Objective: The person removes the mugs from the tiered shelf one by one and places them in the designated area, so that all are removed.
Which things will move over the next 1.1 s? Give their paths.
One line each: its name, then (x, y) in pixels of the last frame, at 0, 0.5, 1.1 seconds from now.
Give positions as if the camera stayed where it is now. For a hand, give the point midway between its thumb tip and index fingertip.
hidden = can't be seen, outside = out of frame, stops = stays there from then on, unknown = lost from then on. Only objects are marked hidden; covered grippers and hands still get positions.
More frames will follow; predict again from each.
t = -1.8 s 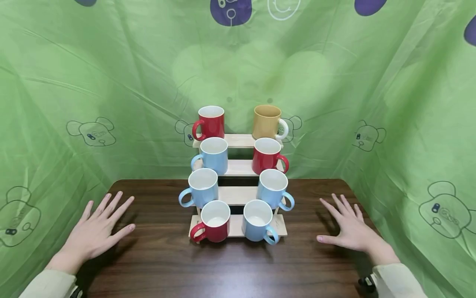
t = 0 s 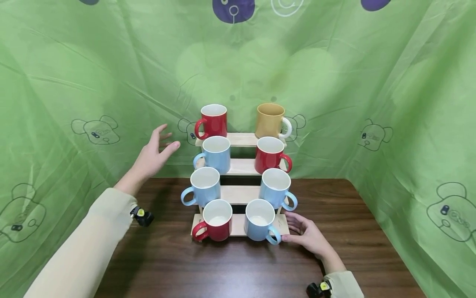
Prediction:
left hand: (169, 132) (193, 116) (207, 112)

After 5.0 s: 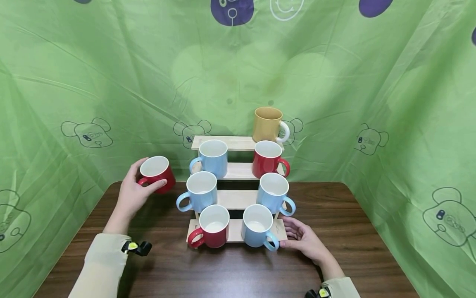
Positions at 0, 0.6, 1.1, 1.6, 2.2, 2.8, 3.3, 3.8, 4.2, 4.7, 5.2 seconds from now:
red mug: (157, 174) (164, 184) (167, 190) (170, 192) stops
left hand: (152, 170) (160, 181) (164, 186) (166, 188) (167, 188) (167, 189) (162, 184) (160, 184) (165, 199) (174, 211) (182, 221)

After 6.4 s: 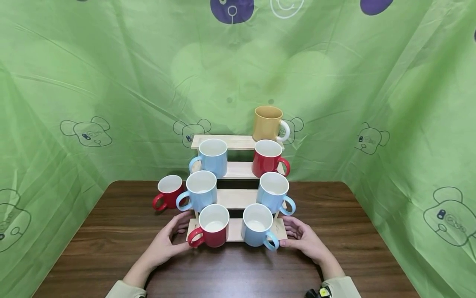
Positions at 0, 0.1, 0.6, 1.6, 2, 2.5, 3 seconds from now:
right hand: (280, 232) (280, 231) (280, 231) (286, 226) (302, 200) (301, 142) unknown

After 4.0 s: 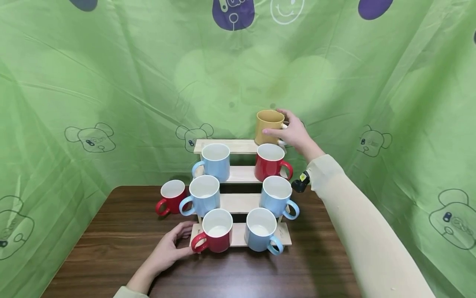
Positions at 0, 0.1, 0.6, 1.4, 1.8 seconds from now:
yellow mug with white handle: (269, 127) (269, 127) (270, 126) (280, 121) (292, 120)
right hand: (270, 119) (270, 119) (270, 118) (282, 112) (294, 110)

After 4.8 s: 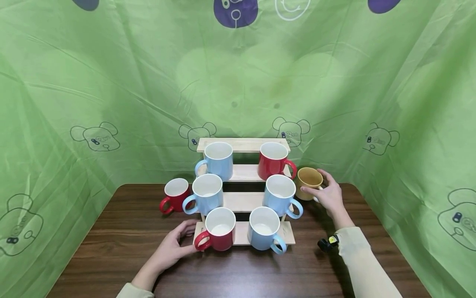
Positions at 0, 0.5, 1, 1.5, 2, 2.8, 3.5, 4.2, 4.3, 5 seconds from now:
yellow mug with white handle: (309, 184) (306, 186) (306, 186) (306, 187) (305, 187) (302, 192) stops
right hand: (311, 179) (309, 181) (308, 182) (307, 183) (307, 183) (313, 178) (305, 155) (283, 147) (281, 148) (274, 151)

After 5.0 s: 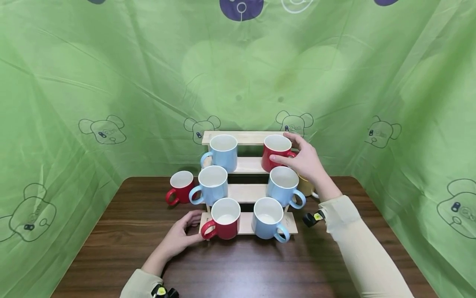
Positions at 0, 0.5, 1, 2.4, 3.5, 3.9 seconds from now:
red mug: (277, 152) (276, 153) (276, 152) (278, 151) (294, 137) hidden
right hand: (278, 144) (277, 144) (277, 144) (278, 141) (295, 127) unknown

